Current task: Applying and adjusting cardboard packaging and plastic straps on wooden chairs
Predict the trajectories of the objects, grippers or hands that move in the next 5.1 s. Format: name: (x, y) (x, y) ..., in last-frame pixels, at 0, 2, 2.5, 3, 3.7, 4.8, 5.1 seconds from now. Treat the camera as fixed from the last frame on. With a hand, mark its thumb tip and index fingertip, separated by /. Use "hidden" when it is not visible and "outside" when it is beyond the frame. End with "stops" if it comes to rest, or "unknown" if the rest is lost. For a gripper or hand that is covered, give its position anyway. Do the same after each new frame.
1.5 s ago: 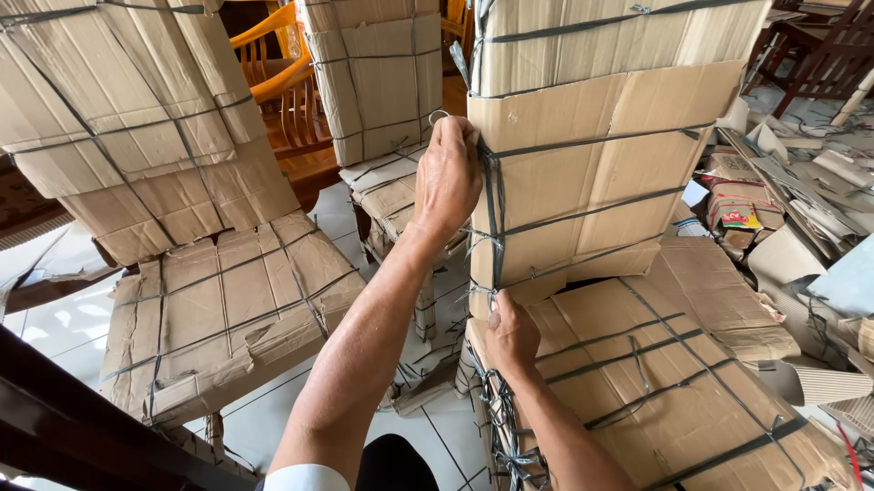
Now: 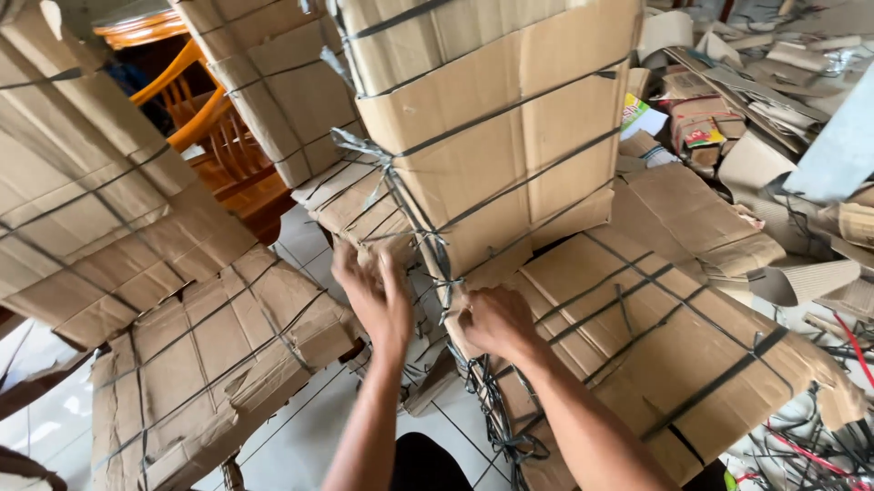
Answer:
cardboard-wrapped chair: (560, 252) (535, 249) (537, 253) (537, 246) (526, 242) (530, 230) (535, 225)
long dark plastic strap: hidden hidden hidden hidden hidden (768, 373) (736, 396)
left hand: (386, 252)/(348, 241) (560, 380)/(546, 368) (554, 386)/(543, 369) (573, 427)/(563, 369) (535, 391)/(519, 342) (696, 363)/(672, 312) (699, 350)/(674, 301)
right hand: (467, 325)/(473, 323) outside/(773, 477) (628, 355)/(618, 334) (595, 332)/(593, 312) (547, 318)/(541, 298) (742, 384)/(733, 379) (716, 420)/(709, 397)

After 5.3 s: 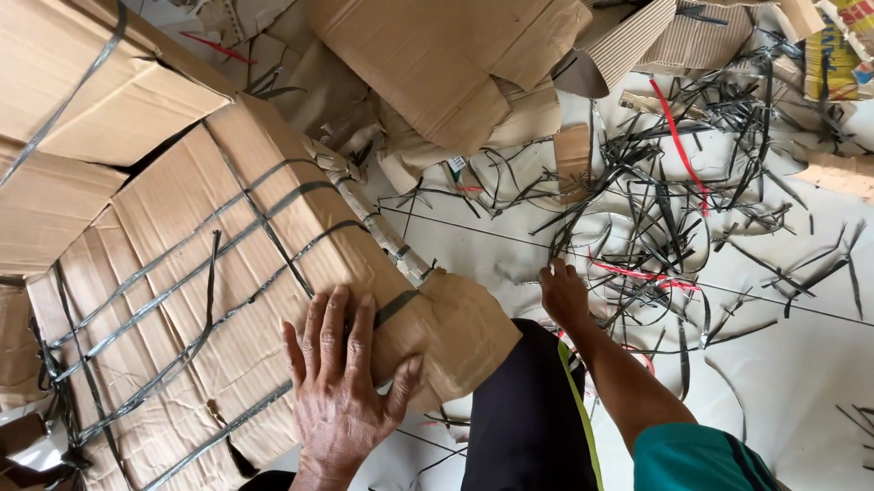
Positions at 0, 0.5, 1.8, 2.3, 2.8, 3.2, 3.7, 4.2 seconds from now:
cardboard-wrapped chair: (171, 211) (165, 210) (171, 240) stops
long dark plastic strap: (559, 248) (576, 274) (469, 365) (414, 470) outside outside outside outside
left hand: (415, 358)/(368, 299) (421, 337)/(371, 281) (407, 426)/(420, 384) outside outside outside outside outside
right hand: (551, 281)/(547, 277) (541, 289)/(540, 292) (447, 445)/(442, 405) (413, 483)/(418, 419) (406, 420)/(401, 406) (488, 358)/(468, 371) (533, 346)/(508, 366) (333, 453)/(340, 449)

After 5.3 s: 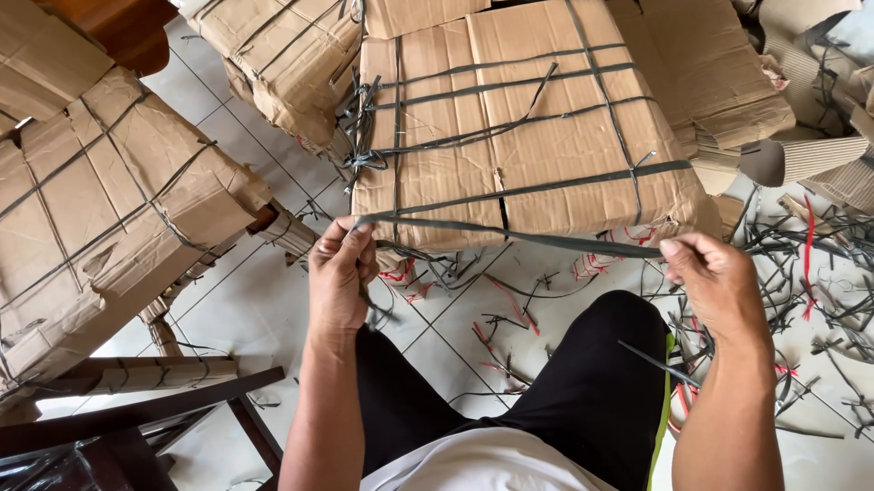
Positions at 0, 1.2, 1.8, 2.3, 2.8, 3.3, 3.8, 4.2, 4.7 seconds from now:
long dark plastic strap: (512, 235) (487, 236) (458, 153) (494, 198) (509, 274) (499, 285) (500, 282) (501, 282) (509, 277)
left hand: (368, 227)/(368, 230) (238, 235)/(242, 239) (406, 261)/(450, 279) (493, 299)/(512, 331) (512, 330)/(519, 324) (494, 290)/(495, 291) (492, 292)/(493, 290) (494, 301)/(493, 298) (502, 298)/(504, 298)
right hand: (666, 255)/(661, 251) (730, 222)/(737, 209) (591, 268)/(584, 256) (496, 293)/(477, 299) (506, 274)/(493, 268) (499, 303)/(499, 312) (506, 295)/(506, 298) (508, 301)/(511, 302) (512, 287)/(509, 291)

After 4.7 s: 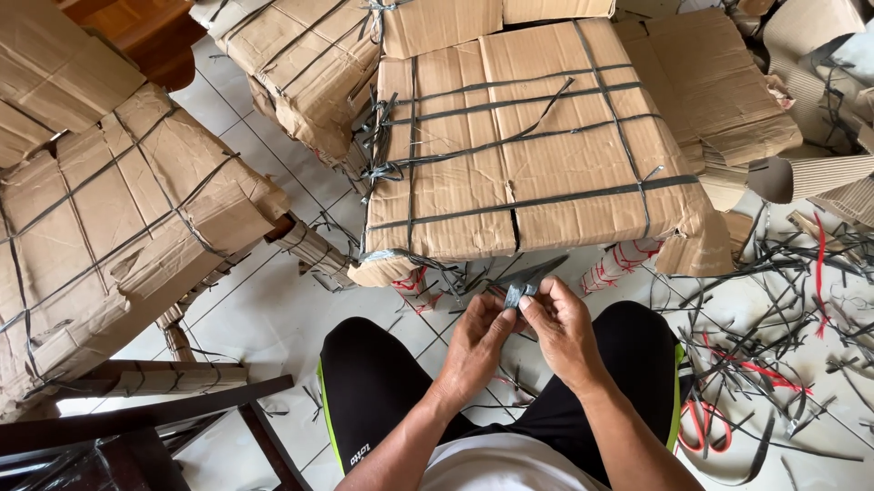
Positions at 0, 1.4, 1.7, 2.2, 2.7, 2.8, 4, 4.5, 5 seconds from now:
long dark plastic strap: (519, 289) (530, 286) (540, 247) (539, 256) (542, 263) (556, 270) (562, 306) (499, 347) (525, 197)
left hand: (512, 310)/(513, 311) (490, 345)/(483, 332) (539, 294)/(528, 261) (524, 306)/(524, 331) (488, 338)/(476, 357) (484, 356)/(480, 367) (483, 309)/(511, 336) (464, 295)/(491, 260) (374, 242)/(358, 218)
right hand: (522, 299)/(519, 304) (544, 203)/(531, 202) (536, 221)/(524, 226) (552, 219)/(537, 217) (588, 170)/(568, 176) (620, 154)/(597, 169) (639, 177)/(610, 192) (533, 303)/(538, 261) (560, 252)/(539, 250)

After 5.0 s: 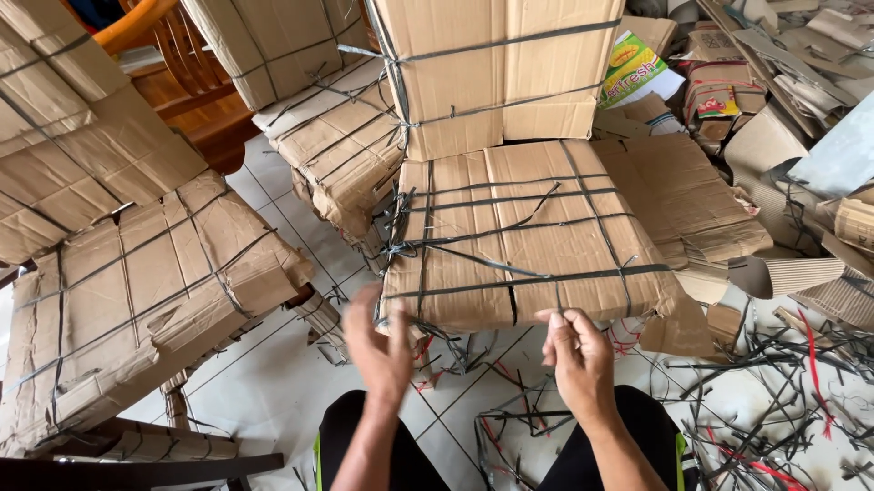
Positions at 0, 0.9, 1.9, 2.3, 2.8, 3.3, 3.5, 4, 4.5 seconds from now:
cardboard-wrapped chair: (508, 166) (541, 201) stops
long dark plastic strap: (526, 273) (597, 289) (557, 317) (539, 268) (503, 250) (525, 229) (526, 229) (526, 245) (508, 235)
left hand: (396, 303)/(382, 284) (525, 383)/(512, 353) (550, 302)/(570, 300) (556, 266)/(569, 281) (477, 245)/(488, 253) (448, 239)/(437, 227) (447, 242)/(430, 226) (449, 247)/(419, 226) (456, 245)/(415, 223)
right hand: (557, 322)/(538, 320) (645, 316)/(635, 319) (589, 350)/(581, 326) (567, 300)/(558, 293) (517, 269)/(516, 271) (532, 258)/(532, 260) (532, 257)/(532, 261) (545, 265)/(547, 262) (520, 253)/(525, 255)

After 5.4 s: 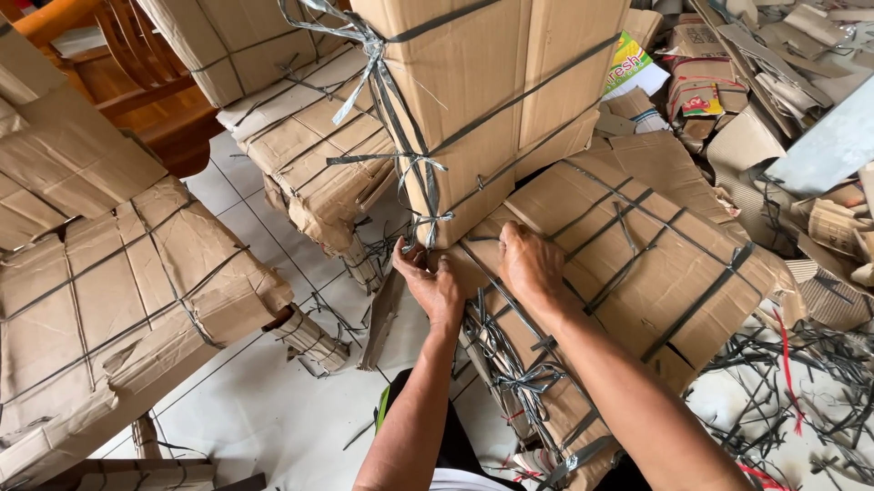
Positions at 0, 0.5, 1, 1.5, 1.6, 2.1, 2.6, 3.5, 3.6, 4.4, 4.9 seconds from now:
long dark plastic strap: (488, 239) (501, 235) (494, 236) (500, 237) (499, 237) (500, 234) (488, 229) (471, 241) (469, 240) (468, 252) (503, 258)
left hand: (445, 261)/(400, 238) (443, 260)/(400, 240) (444, 264)/(392, 243) (447, 250)/(425, 238) (445, 248)/(427, 235) (452, 238)/(436, 222) (447, 234)/(432, 225) (447, 236)/(432, 226) (447, 238)/(432, 228) (450, 256)/(433, 242) (446, 261)/(430, 247)
right hand: (507, 247)/(507, 248) (515, 257)/(519, 251) (509, 253)/(510, 251) (515, 257)/(516, 257) (514, 258)/(514, 258) (516, 253)/(513, 248) (500, 240)/(500, 242) (481, 235)/(481, 236) (478, 233)/(479, 235) (481, 255)/(488, 232) (519, 262)/(521, 258)

